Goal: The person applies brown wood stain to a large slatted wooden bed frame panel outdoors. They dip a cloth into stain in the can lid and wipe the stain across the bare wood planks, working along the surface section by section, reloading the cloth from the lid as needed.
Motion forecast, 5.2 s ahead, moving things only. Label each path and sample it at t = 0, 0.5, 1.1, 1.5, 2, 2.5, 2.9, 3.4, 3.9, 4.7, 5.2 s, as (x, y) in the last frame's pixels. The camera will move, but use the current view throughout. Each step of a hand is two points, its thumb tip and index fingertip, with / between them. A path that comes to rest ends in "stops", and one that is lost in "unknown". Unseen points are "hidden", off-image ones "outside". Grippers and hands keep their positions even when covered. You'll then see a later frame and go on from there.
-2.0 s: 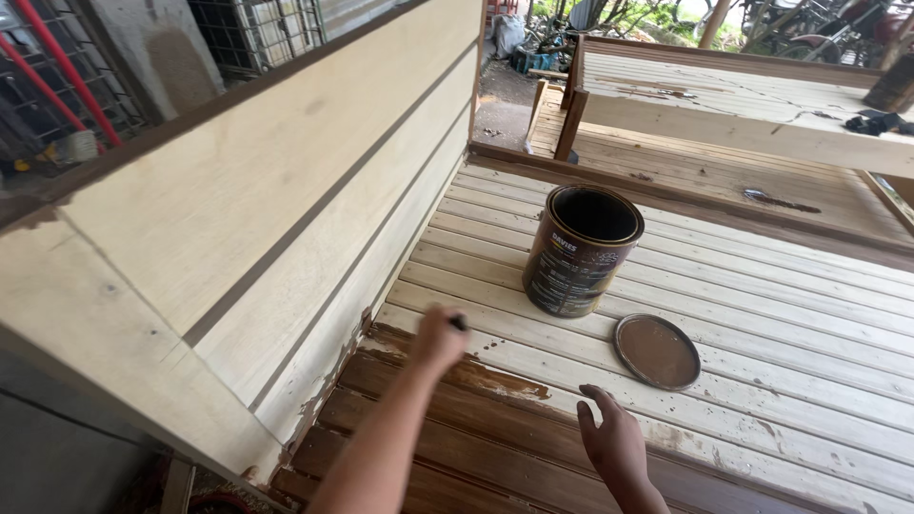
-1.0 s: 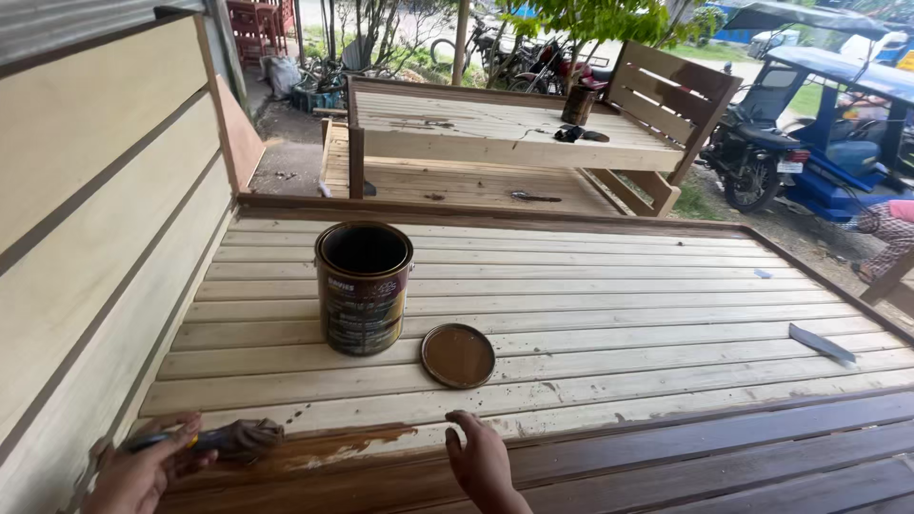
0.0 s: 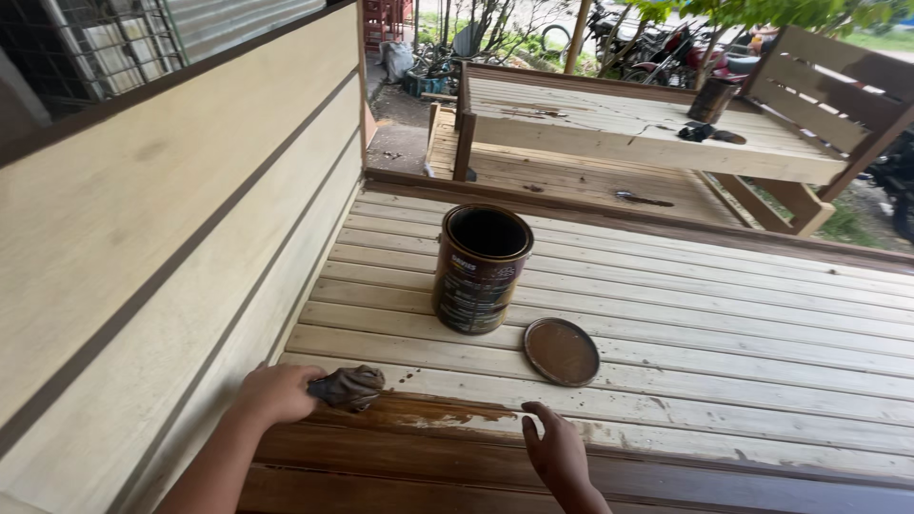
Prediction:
brush wrapped in a brown stained cloth: (350, 387) (361, 389) (548, 413) (676, 428) (608, 422) (444, 405) (415, 409) (497, 415) (337, 399) (709, 438) (571, 420)
left hand: (303, 402)/(322, 379) (334, 393)/(333, 380) (518, 407)/(529, 399) (653, 425)/(643, 425) (575, 413)/(570, 419) (419, 421)/(415, 415) (408, 442)/(394, 439) (473, 417)/(475, 421) (337, 427)/(326, 437) (687, 449)/(685, 449) (559, 440)/(550, 449)
right hand: (525, 419)/(526, 407) (539, 432)/(540, 422) (622, 453)/(622, 442) (706, 471)/(704, 459) (705, 459)/(701, 448) (633, 428)/(629, 419) (602, 427)/(597, 418) (613, 424)/(608, 417) (625, 434)/(620, 426) (776, 454)/(769, 443) (761, 478)/(751, 455)

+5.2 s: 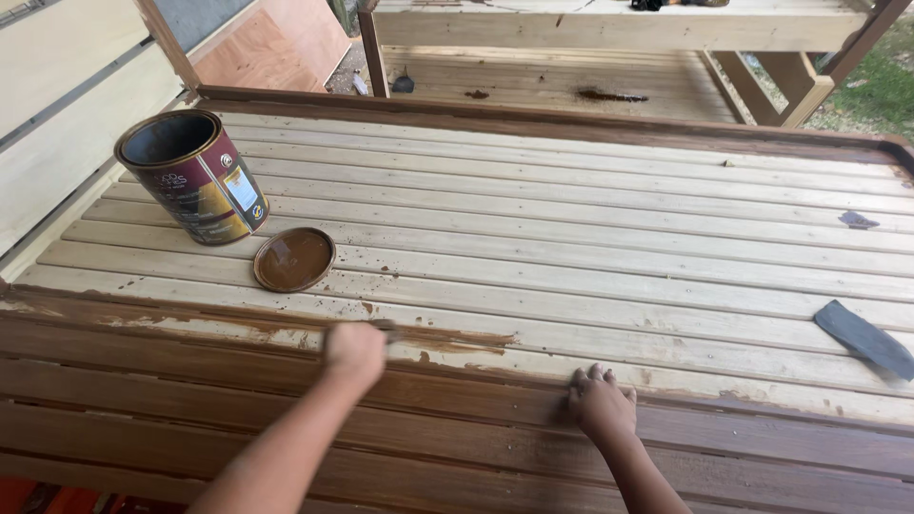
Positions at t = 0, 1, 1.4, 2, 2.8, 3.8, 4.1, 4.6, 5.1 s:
brush wrapped in a brown stained cloth: (383, 330) (351, 328) (363, 334) (329, 318) (330, 333) (441, 339) (448, 341) (454, 347) (634, 370)
left hand: (363, 347)/(355, 355) (346, 360)/(339, 363) (335, 345)/(337, 334) (301, 332)/(300, 336) (312, 333)/(306, 335) (408, 337)/(423, 330) (423, 335)/(429, 326) (418, 341)/(431, 330) (594, 379)/(592, 369)
right hand: (574, 389)/(580, 368) (572, 388)/(594, 368) (580, 386)/(606, 369) (582, 385)/(610, 374) (562, 391)/(571, 371) (653, 407)/(661, 399) (649, 410)/(672, 400) (647, 411)/(683, 405) (655, 420)/(684, 408)

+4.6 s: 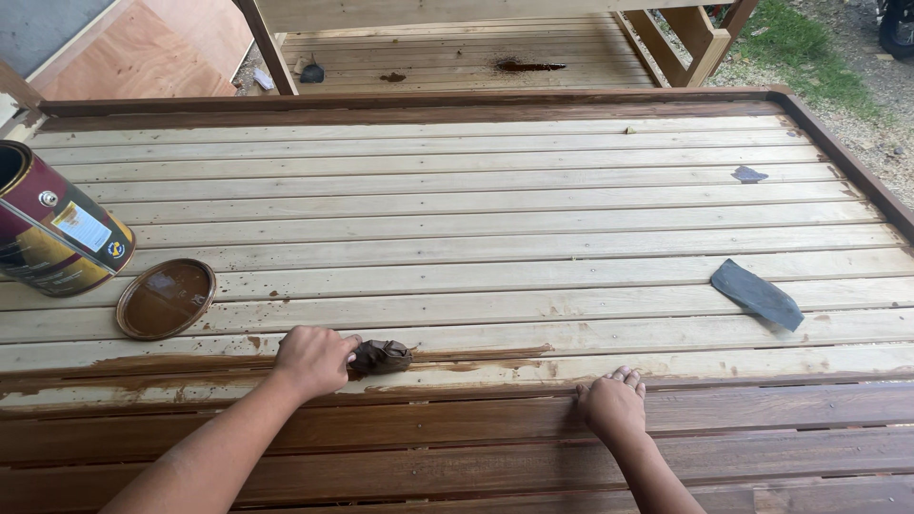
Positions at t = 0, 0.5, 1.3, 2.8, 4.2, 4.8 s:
brush wrapped in a brown stained cloth: (378, 357) (560, 351) (398, 346) (331, 351) (437, 355) (539, 355)
left hand: (336, 359)/(352, 343) (523, 366)/(522, 356) (361, 349)/(357, 354) (292, 354)/(303, 346) (403, 371)/(410, 356) (505, 361)/(510, 356)
right hand: (580, 387)/(614, 374) (587, 396)/(614, 378) (606, 380)/(618, 365) (577, 382)/(608, 370) (577, 394)/(603, 374) (580, 411)/(597, 385)

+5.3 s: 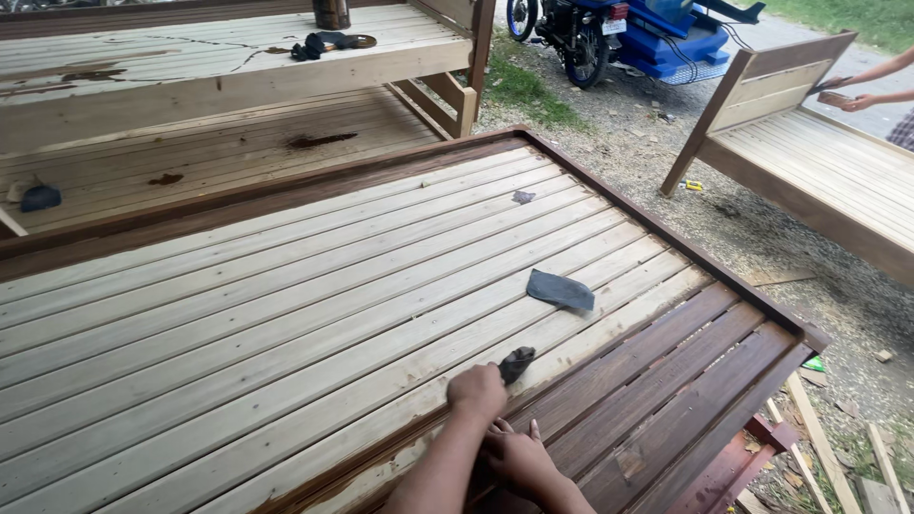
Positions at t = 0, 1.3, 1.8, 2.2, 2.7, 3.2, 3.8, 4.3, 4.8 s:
brush wrapped in a brown stained cloth: (516, 364) (541, 340) (457, 387) (402, 419) (481, 377) (579, 316) (438, 393) (475, 370) (474, 377)
left hand: (498, 382)/(491, 383) (517, 349)/(514, 352) (427, 401)/(425, 396) (380, 435)/(372, 426) (459, 397)/(453, 394) (561, 329)/(559, 334) (413, 411)/(409, 407) (450, 391)/(447, 382) (446, 391)/(443, 378)
right hand: (486, 458)/(481, 436) (565, 396)/(571, 367) (553, 397)/(556, 368) (536, 402)/(532, 377) (532, 398)/(527, 388) (598, 388)/(594, 364) (561, 402)/(565, 367) (557, 417)/(566, 380) (559, 398)/(567, 366)

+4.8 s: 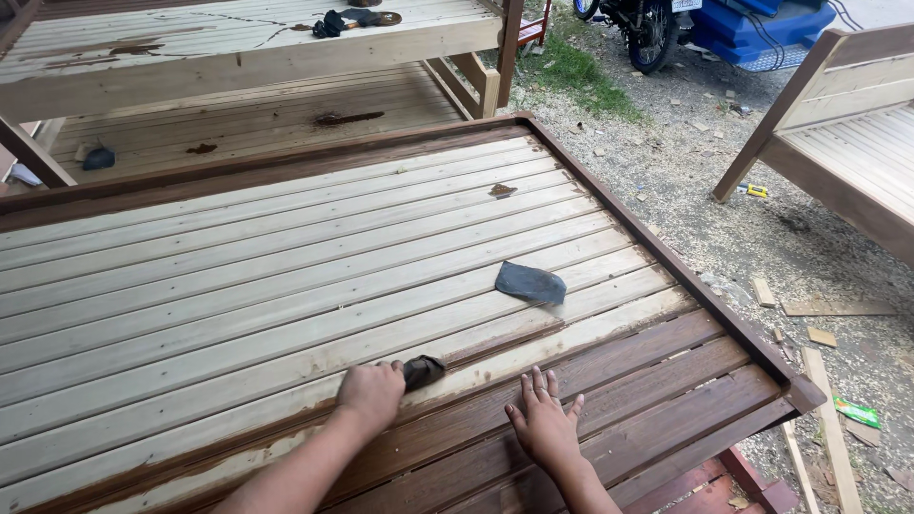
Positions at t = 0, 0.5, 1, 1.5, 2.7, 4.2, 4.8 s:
brush wrapped in a brown stained cloth: (421, 373) (413, 381) (418, 379) (378, 393) (449, 370) (625, 299) (648, 318)
left hand: (388, 382)/(390, 370) (380, 404)/(383, 380) (387, 402)/(386, 384) (331, 421)/(350, 391) (417, 387)/(420, 368) (619, 322)/(615, 320) (622, 329)/(620, 316)
right hand: (509, 408)/(528, 375) (522, 385)/(539, 358) (520, 381)/(538, 354) (522, 385)/(539, 356) (577, 367)/(593, 341) (654, 380)/(674, 357) (658, 383)/(675, 360)

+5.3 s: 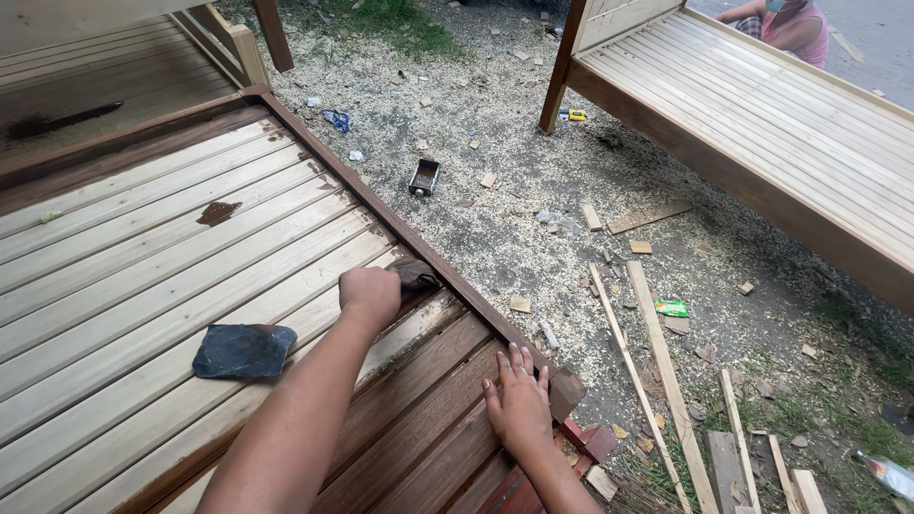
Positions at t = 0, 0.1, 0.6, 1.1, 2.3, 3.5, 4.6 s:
brush wrapped in a brown stained cloth: (413, 277) (416, 276) (444, 306) (458, 319) (434, 308) (417, 335) (429, 310)
left hand: (390, 284)/(388, 290) (400, 294)/(399, 297) (426, 303)/(414, 323) (441, 334)/(437, 326) (417, 334)/(416, 335) (382, 373)/(402, 336) (414, 330)/(414, 313)
right hand: (487, 381)/(504, 350) (484, 381)/(499, 351) (471, 366)/(482, 339) (490, 370)/(494, 342) (488, 374)/(489, 342) (499, 363)/(501, 336) (473, 383)/(475, 355)

